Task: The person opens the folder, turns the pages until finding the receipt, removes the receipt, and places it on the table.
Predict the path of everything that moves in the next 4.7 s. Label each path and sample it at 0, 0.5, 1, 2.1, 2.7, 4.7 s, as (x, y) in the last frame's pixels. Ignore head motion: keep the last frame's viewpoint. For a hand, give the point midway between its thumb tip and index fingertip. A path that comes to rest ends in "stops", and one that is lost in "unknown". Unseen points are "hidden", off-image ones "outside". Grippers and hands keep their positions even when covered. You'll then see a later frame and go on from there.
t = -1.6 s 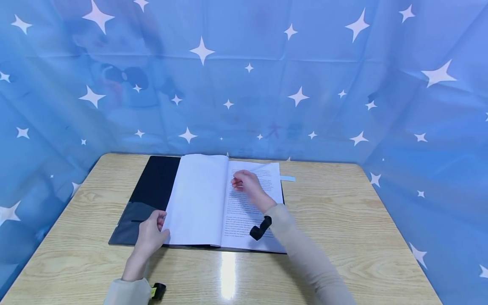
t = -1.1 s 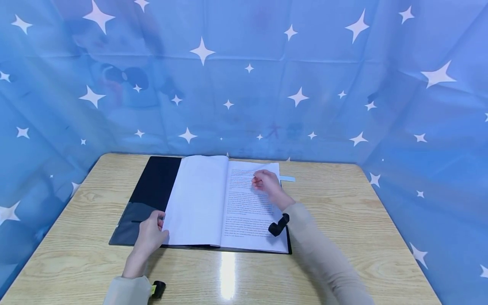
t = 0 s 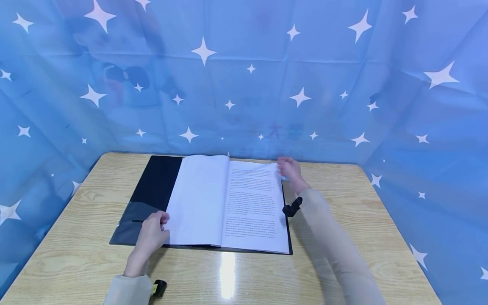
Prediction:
white page with small print: (255, 205) (255, 205) (255, 205) (255, 202) (256, 199) (238, 192)
right hand: (286, 159) (286, 157) (287, 158) (285, 162) (284, 166) (250, 160)

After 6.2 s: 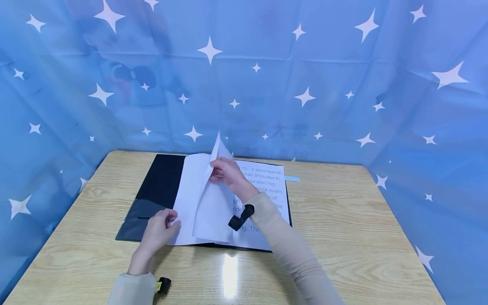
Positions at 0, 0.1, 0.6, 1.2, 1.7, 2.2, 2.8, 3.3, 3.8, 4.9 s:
white page with small print: (213, 196) (212, 196) (209, 197) (206, 197) (205, 196) (204, 194) (203, 195) stops
left hand: (183, 220) (184, 218) (188, 207) (192, 213) (189, 215) (184, 213) (179, 214) (177, 215) stops
right hand: (217, 165) (216, 166) (209, 168) (206, 169) (204, 169) (206, 170) (219, 170) (228, 170) (240, 170) (270, 170)

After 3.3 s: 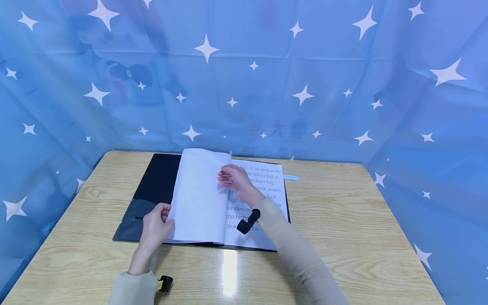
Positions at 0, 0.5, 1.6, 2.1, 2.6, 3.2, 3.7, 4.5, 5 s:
right hand: (226, 170) (238, 170) (268, 169) (282, 166) (289, 161) (290, 158) (288, 159) (288, 159) (287, 163)

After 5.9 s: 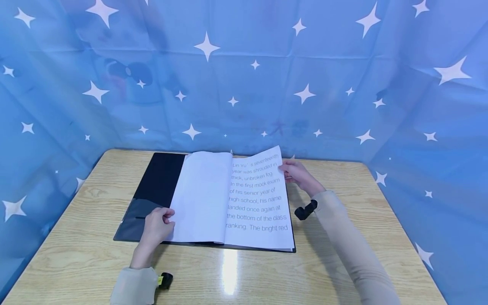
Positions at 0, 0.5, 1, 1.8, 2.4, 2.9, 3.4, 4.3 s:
white page with large print: (258, 199) (257, 198) (252, 195) (241, 191) (235, 189) (219, 193) (210, 195) (201, 196)
left hand: (178, 219) (178, 219) (178, 220) (178, 220) (178, 220) (178, 220) (178, 219) (175, 205)
right hand: (285, 168) (278, 166) (270, 164) (253, 155) (244, 152) (232, 151) (223, 155) (213, 159)

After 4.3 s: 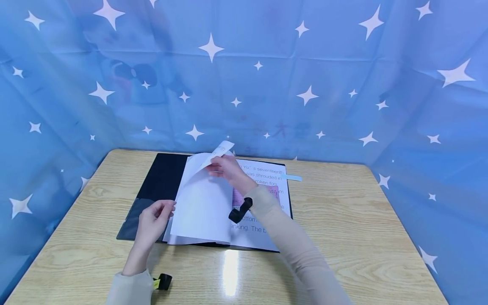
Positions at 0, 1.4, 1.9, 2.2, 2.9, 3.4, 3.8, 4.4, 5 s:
left hand: (179, 205) (180, 211) (180, 212) (178, 212) (177, 209) (177, 213) (178, 213) (179, 215) (178, 218)
right hand: (215, 160) (212, 163) (213, 162) (215, 165) (233, 168) (255, 168) (270, 171) (278, 181) (277, 186)

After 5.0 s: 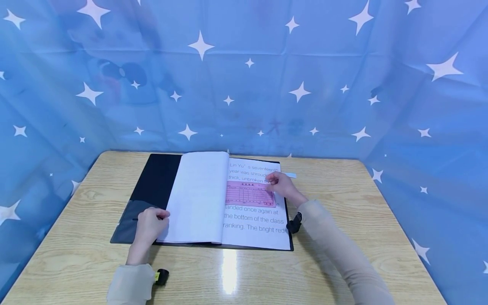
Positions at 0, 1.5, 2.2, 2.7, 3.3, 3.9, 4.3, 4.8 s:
pink receipt: (251, 194) (249, 193) (250, 193) (248, 192) (248, 194) (254, 192) (261, 192) (266, 193)
right hand: (272, 184) (271, 188) (271, 188) (271, 188) (271, 187) (278, 184) (285, 185) (291, 188)

